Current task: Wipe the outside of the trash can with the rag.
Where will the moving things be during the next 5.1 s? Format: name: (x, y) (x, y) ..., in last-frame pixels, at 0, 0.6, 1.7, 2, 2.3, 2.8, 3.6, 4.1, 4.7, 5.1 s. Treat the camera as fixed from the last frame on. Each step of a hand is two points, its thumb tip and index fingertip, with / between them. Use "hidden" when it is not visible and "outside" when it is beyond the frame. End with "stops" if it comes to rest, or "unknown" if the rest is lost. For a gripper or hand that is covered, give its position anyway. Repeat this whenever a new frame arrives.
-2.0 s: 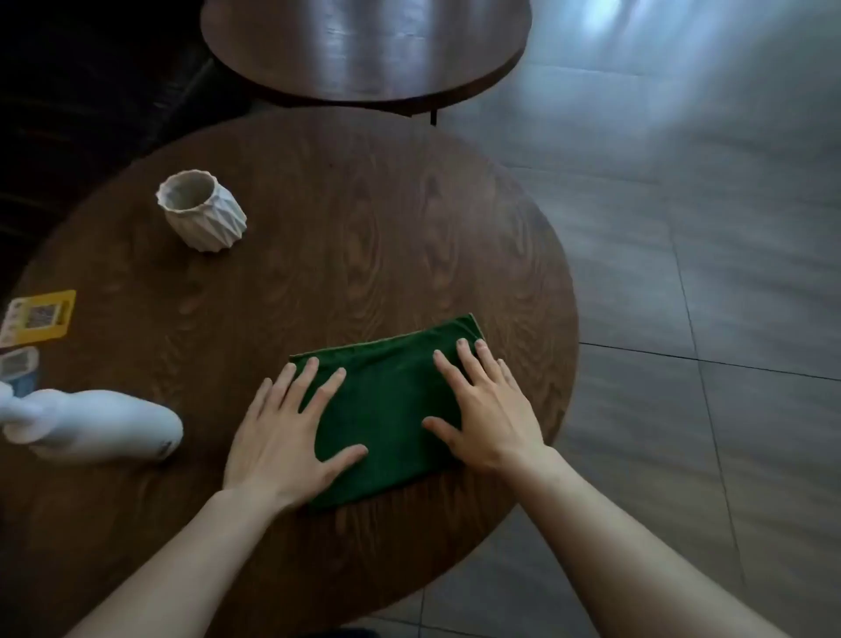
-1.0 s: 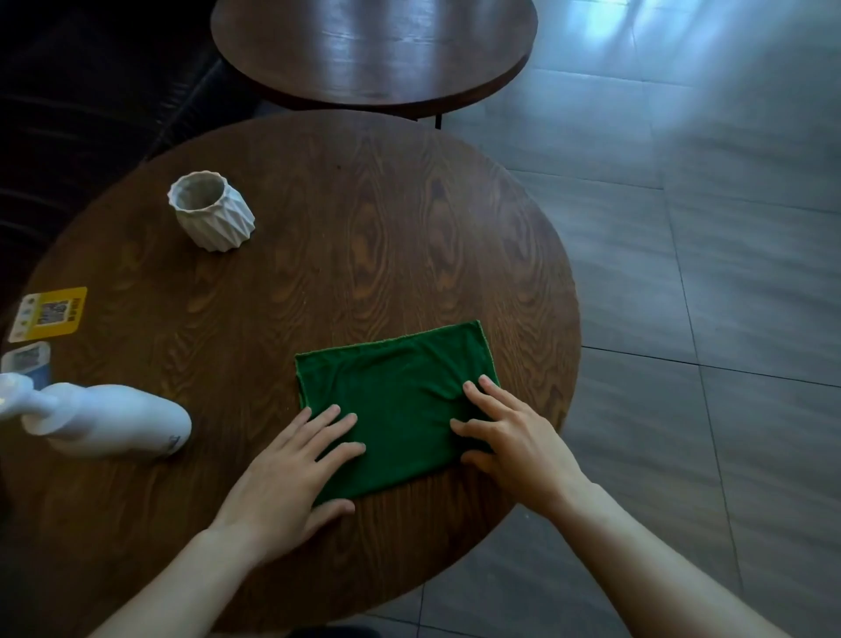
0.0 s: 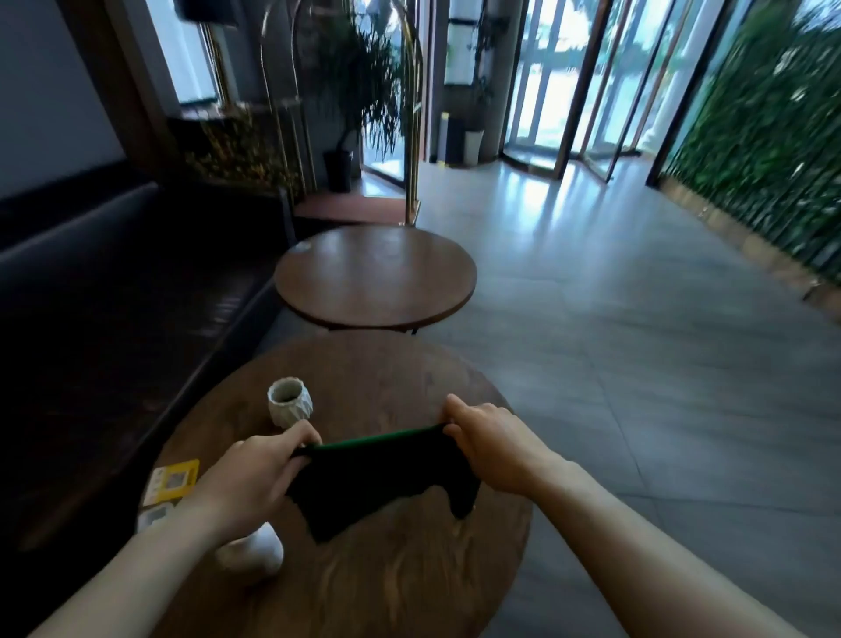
green rag: (381, 476) outside hidden hidden outside outside outside outside outside outside
left hand: (306, 458)/(314, 457) outside unknown
right hand: (446, 424)/(451, 424) outside/(244, 636) unknown

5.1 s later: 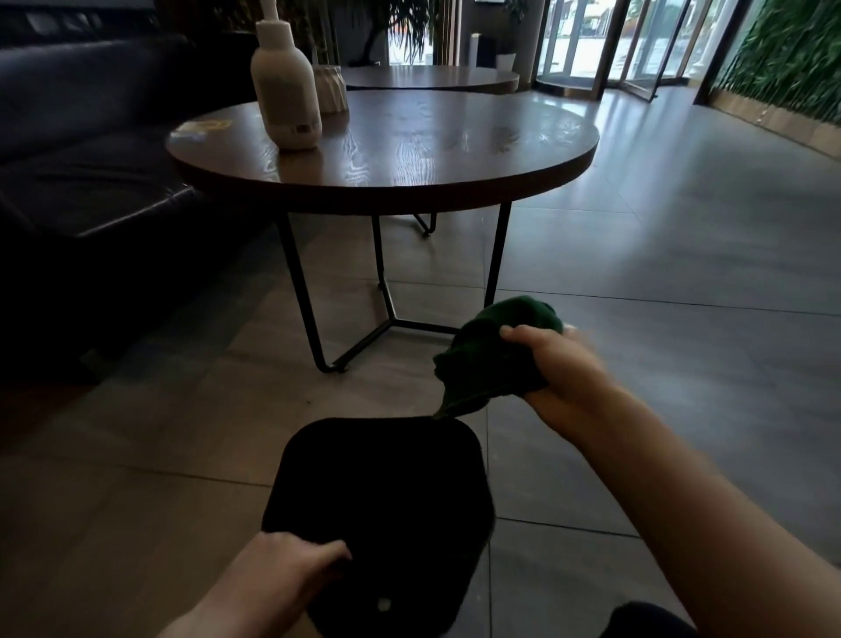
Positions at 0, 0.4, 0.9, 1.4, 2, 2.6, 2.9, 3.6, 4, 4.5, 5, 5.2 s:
green rag: (490, 355) (537, 364) (482, 442) (422, 466) (419, 534) (423, 561) (425, 495) (420, 580) (382, 465) (397, 458) (427, 561) (399, 476)
black trash can: (381, 524) (371, 529) (366, 511) (362, 507) (364, 509) (368, 503) (369, 502) (370, 514) (368, 512) stops
left hand: (345, 577)/(359, 552) (343, 467)/(355, 457) (361, 438)/(369, 428) (340, 500)/(377, 413) (338, 478)/(385, 413) (346, 475)/(390, 417) (350, 474)/(390, 415) (341, 476)/(390, 414) (364, 479)/(391, 412) (353, 471)/(391, 411) stops
right hand: (501, 335)/(505, 323) (550, 340)/(542, 326) (488, 426)/(492, 406) (405, 492)/(411, 464) (397, 573)/(379, 571) (387, 600)/(378, 597) (377, 552)/(375, 548) (394, 629)/(381, 617) (399, 487)/(382, 463) (406, 451)/(401, 440) (390, 594)/(380, 595) (392, 477)/(383, 467)

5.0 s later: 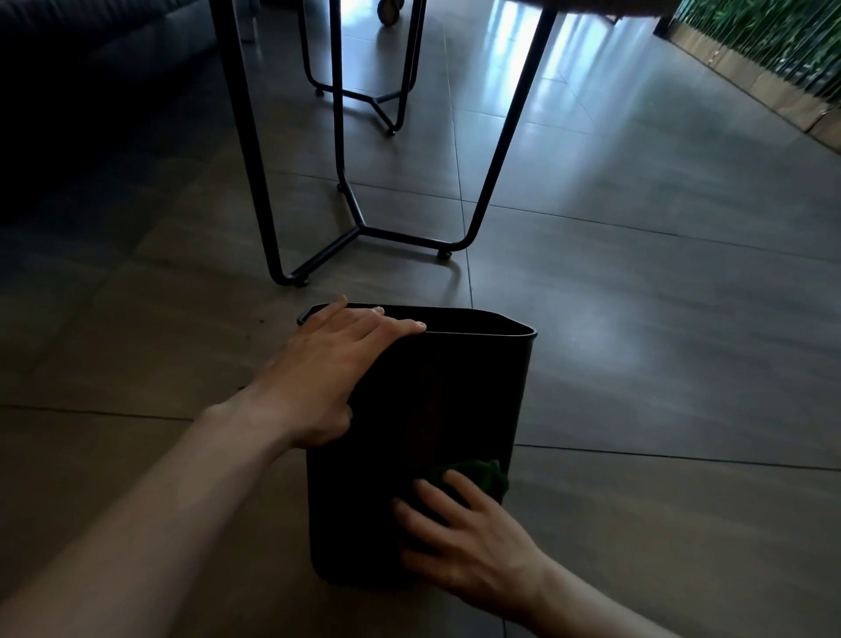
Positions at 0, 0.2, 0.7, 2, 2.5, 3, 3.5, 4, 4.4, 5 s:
green rag: (457, 500) (436, 402) (459, 540) (449, 456) (456, 510) (462, 532) (458, 473) (454, 432) (456, 361) (454, 389)
right hand: (414, 541)/(403, 544) (425, 404)/(413, 391) (419, 570)/(399, 577) (440, 459)/(419, 452) (428, 523)/(406, 527) (421, 549)/(403, 549) (415, 490)/(394, 483) (428, 447)/(407, 434) (445, 374)/(439, 348) (437, 411)/(424, 392)

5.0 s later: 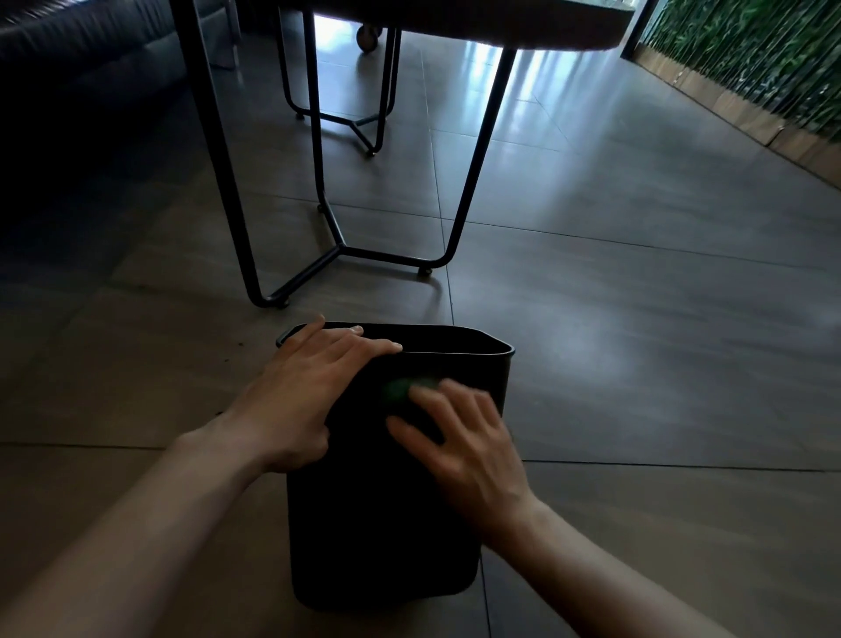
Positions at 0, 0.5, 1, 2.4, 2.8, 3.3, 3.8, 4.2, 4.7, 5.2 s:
green rag: (427, 408) (535, 418) (568, 406) (542, 386) (397, 376) (414, 430) (439, 549) (434, 375) (443, 348) (449, 519)
black trash can: (390, 467) (392, 471) (375, 479) (407, 487) (404, 475) stops
left hand: (337, 420)/(403, 339) (363, 434)/(398, 348) (345, 396)/(333, 376) (378, 400)/(399, 328) (357, 378)/(385, 317) (366, 374)/(388, 315) (367, 382)/(392, 318) stops
right hand: (411, 430)/(396, 412) (519, 402)/(512, 377) (526, 401)/(510, 359) (501, 329)/(498, 299) (384, 477)/(374, 409) (419, 464)/(388, 427) (428, 573)/(378, 590) (415, 409)/(399, 370) (433, 377)/(421, 336) (431, 539)/(382, 518)

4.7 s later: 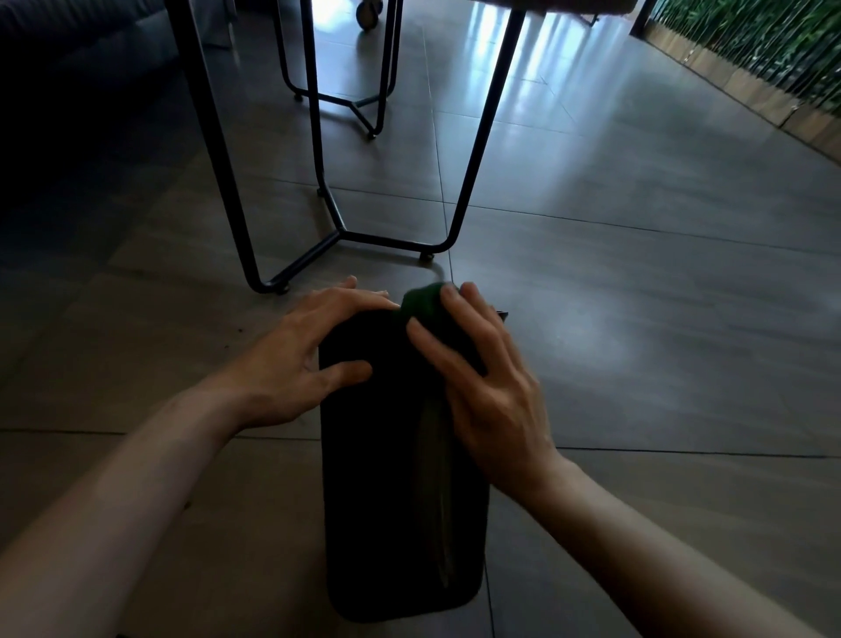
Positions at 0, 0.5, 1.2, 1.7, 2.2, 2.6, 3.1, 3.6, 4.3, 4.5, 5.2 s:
green rag: (444, 332) (450, 507) (451, 363) (436, 524) (433, 389) (436, 487) (448, 560) (448, 490) (487, 540) (472, 378) (475, 328)
right hand: (434, 361)/(421, 319) (432, 526)/(382, 505) (412, 346)/(460, 328) (392, 541)/(400, 494) (409, 424)/(433, 360) (431, 502)/(413, 496) (432, 578)/(393, 575) (441, 499)/(406, 484) (472, 539)/(444, 534) (493, 386)/(472, 354) (485, 344)/(477, 298)

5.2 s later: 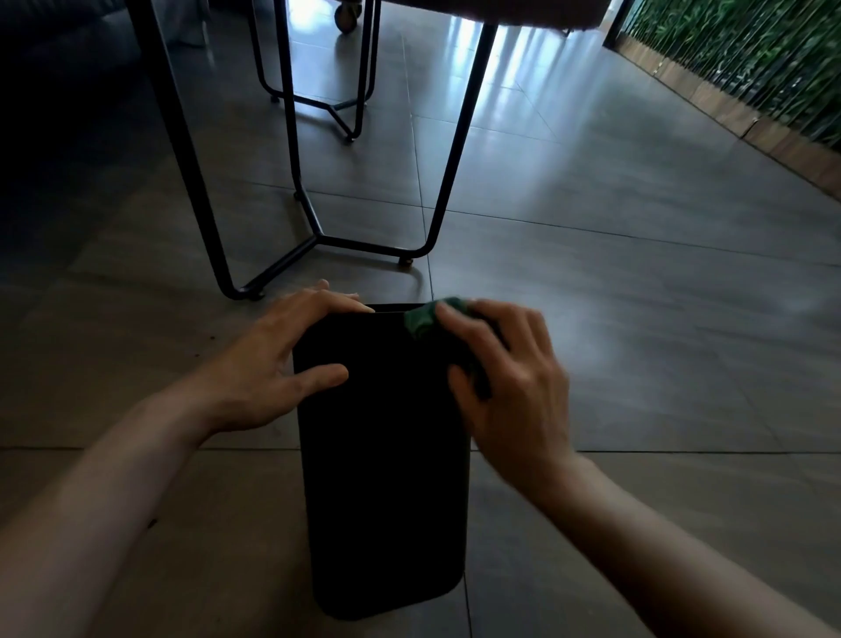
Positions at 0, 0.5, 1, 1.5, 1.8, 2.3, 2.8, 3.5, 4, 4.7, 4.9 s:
green rag: (447, 337) (453, 344) (426, 425) (421, 466) (400, 431) (425, 367) (429, 342) (469, 347) (463, 502) (490, 339) (480, 353)
black trash can: (385, 458) (389, 459) (388, 460) (388, 456) (386, 455) (384, 454) (385, 454) (387, 458) (391, 460) (342, 476) (327, 478)
left hand: (346, 372)/(367, 311) (349, 375)/(373, 316) (350, 375)/(374, 315) (348, 374)/(372, 309) (346, 371)/(369, 309) (346, 370)/(368, 309) (347, 370)/(371, 308) (348, 374)/(371, 312) (348, 374)/(373, 313) (273, 386)/(296, 344) (254, 382)/(273, 340)
right hand: (457, 353)/(448, 307) (463, 356)/(454, 315) (444, 436)/(417, 409) (428, 472)/(401, 449) (410, 445)/(390, 417) (435, 391)/(424, 350) (445, 364)/(438, 321) (479, 380)/(471, 336) (471, 535)/(451, 509) (483, 359)/(446, 318) (466, 368)/(439, 352)

